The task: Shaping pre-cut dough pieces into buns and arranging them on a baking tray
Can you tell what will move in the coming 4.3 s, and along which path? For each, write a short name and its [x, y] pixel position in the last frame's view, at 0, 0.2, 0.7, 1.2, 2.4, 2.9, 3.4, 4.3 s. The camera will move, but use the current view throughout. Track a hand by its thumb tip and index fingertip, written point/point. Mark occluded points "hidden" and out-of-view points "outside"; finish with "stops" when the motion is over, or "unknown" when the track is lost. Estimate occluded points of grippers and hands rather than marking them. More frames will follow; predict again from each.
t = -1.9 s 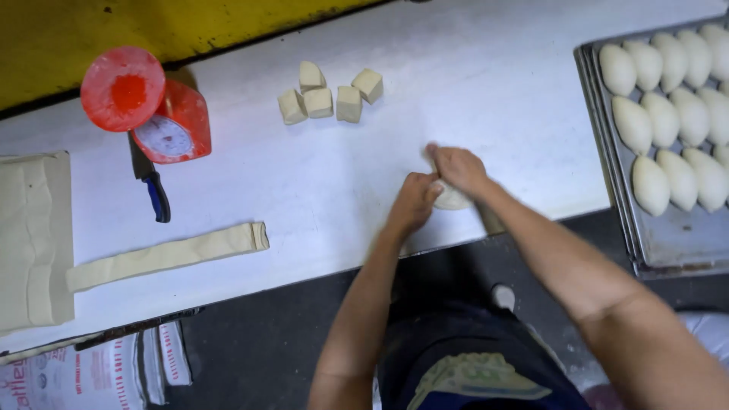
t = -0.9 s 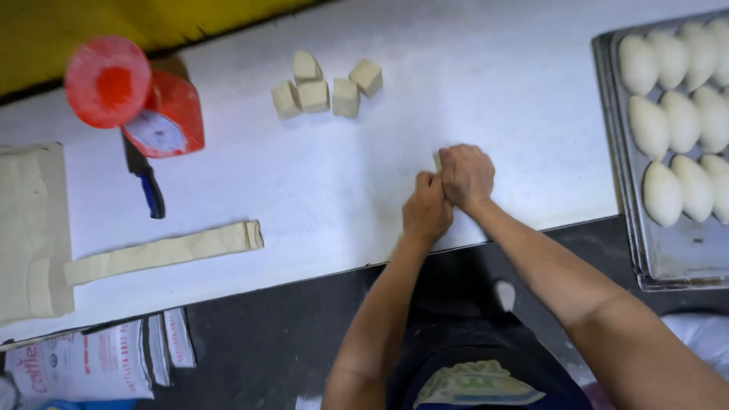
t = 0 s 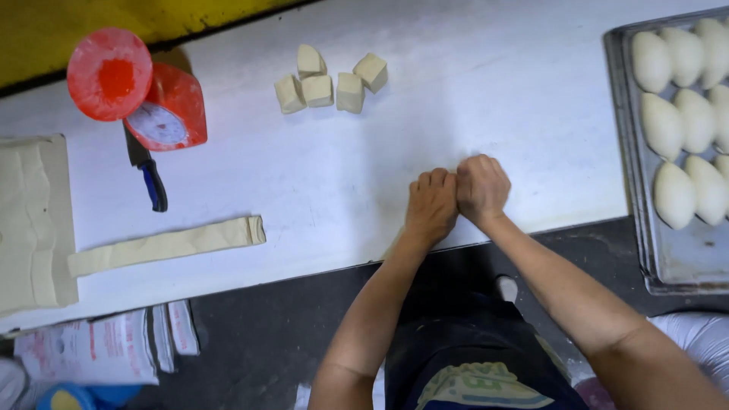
left hand: [455, 200]/[454, 178] [456, 200]/[453, 168] [458, 195]/[457, 163] [453, 199]/[456, 166] [460, 209]/[455, 176] [460, 207]/[458, 178] [490, 160]/[486, 133] [489, 135]/[485, 113]
right hand: [463, 159]/[467, 170] [457, 171]/[461, 176] [455, 160]/[465, 168] [453, 163]/[467, 171] [456, 183]/[459, 163] [460, 201]/[461, 181] [491, 156]/[480, 129] [490, 137]/[495, 113]

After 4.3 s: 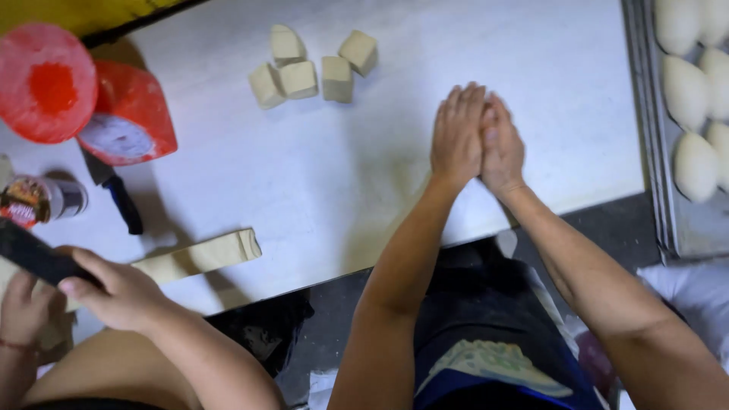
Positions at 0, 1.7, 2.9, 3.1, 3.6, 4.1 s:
cut dough cube: [337, 79] [337, 79] [488, 184] [507, 193] [443, 197] [418, 170]
left hand: [492, 123]/[485, 98] [481, 180]/[467, 161] [522, 192]/[504, 172] [541, 201]/[525, 184] [458, 197]/[458, 192] [421, 160]/[423, 153]
right hand: [496, 129]/[497, 98] [622, 121]/[643, 91] [537, 183]/[521, 172] [545, 213]/[533, 187] [454, 209]/[455, 181] [465, 170]/[458, 150]

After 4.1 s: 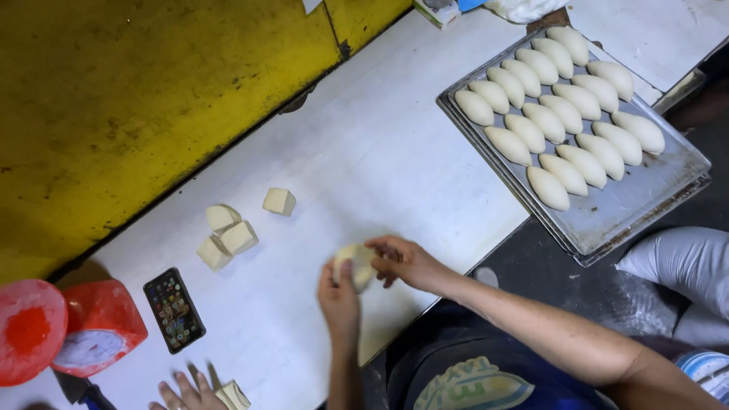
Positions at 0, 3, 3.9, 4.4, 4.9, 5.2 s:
cut dough cube: [355, 266] [304, 241] stops

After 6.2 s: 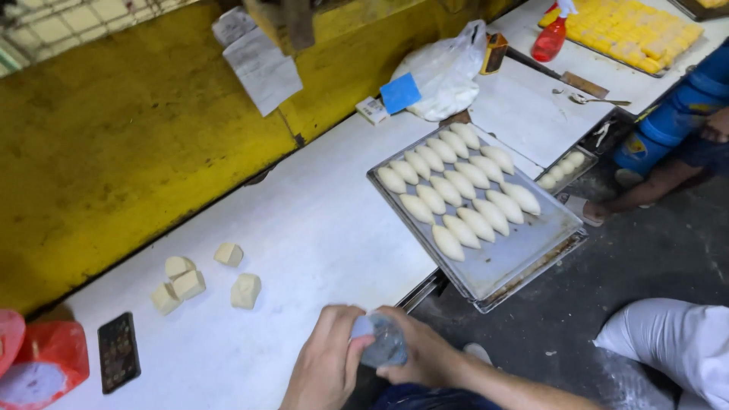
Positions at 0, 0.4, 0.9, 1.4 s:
clear plastic water bottle: [382, 341] [420, 343] [385, 367] outside
left hand: [368, 336]/[366, 317] [414, 351]/[411, 322] [368, 393]/[374, 371] outside/[321, 403]
right hand: [385, 372]/[372, 319] [416, 371]/[406, 314] [397, 386]/[390, 323] outside/[320, 381]

